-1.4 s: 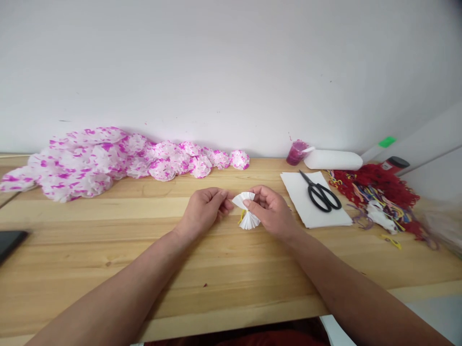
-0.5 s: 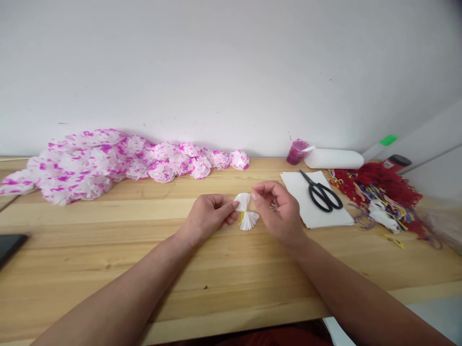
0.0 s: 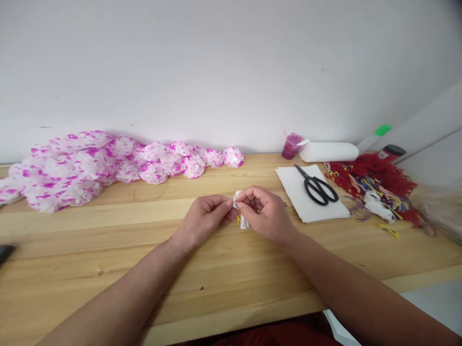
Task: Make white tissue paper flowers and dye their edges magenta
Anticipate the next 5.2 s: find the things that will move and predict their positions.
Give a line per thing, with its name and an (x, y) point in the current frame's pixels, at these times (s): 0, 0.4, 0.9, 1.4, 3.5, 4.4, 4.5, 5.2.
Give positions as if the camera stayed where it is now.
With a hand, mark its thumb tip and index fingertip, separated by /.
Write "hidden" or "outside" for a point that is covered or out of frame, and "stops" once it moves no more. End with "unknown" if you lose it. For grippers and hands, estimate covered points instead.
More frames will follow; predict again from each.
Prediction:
white pleated tissue paper flower: (241, 209) (241, 208) (240, 208) (243, 208) (234, 200) stops
right hand: (239, 205)/(239, 203) (240, 205)/(239, 203) (239, 207)/(237, 202) (243, 199)/(244, 185) (240, 207)/(235, 206) stops

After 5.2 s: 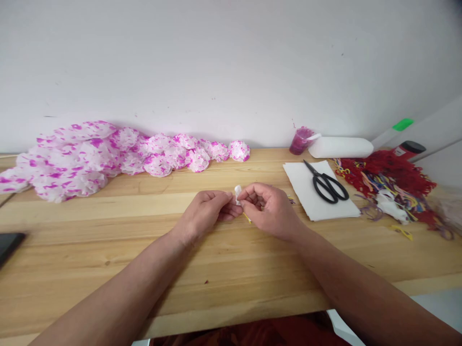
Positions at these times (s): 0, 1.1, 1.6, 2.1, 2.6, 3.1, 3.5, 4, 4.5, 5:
left hand: (238, 194)/(239, 206) (238, 195)/(239, 207) (238, 195)/(240, 207) (244, 207)/(243, 209) (241, 199)/(237, 207) (242, 200)/(238, 208) (241, 200)/(236, 208) (241, 200)/(240, 207) (242, 197)/(240, 204) (236, 193)/(237, 209)

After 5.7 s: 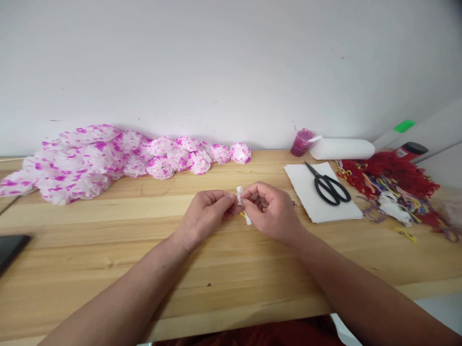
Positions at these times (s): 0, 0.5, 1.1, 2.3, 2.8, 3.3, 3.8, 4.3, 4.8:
left hand: (237, 196)/(239, 212) (240, 196)/(239, 213) (243, 202)/(243, 210) (241, 199)/(236, 209) (240, 201)/(236, 206) (242, 196)/(240, 200) (242, 197)/(237, 206) stops

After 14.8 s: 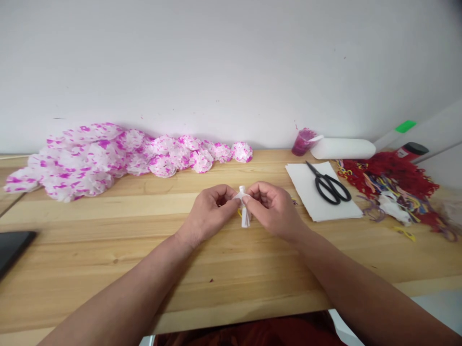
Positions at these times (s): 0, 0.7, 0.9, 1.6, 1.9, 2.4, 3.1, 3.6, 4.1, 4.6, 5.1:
white pleated tissue paper flower: (243, 205) (253, 198) (251, 199) (250, 204) (252, 206) (248, 200) stops
left hand: (244, 200)/(237, 205) (242, 192)/(241, 203) (242, 193)/(240, 202) (248, 198)/(245, 200) (247, 198)/(246, 200) (245, 195)/(241, 202) (244, 194)/(239, 205) (244, 194)/(239, 205) (244, 196)/(242, 204) stops
right hand: (242, 198)/(248, 203) (252, 185)/(256, 190) (252, 185)/(256, 191) (247, 188)/(251, 194) (248, 188)/(253, 197) (257, 184)/(260, 187) (246, 197)/(249, 201) stops

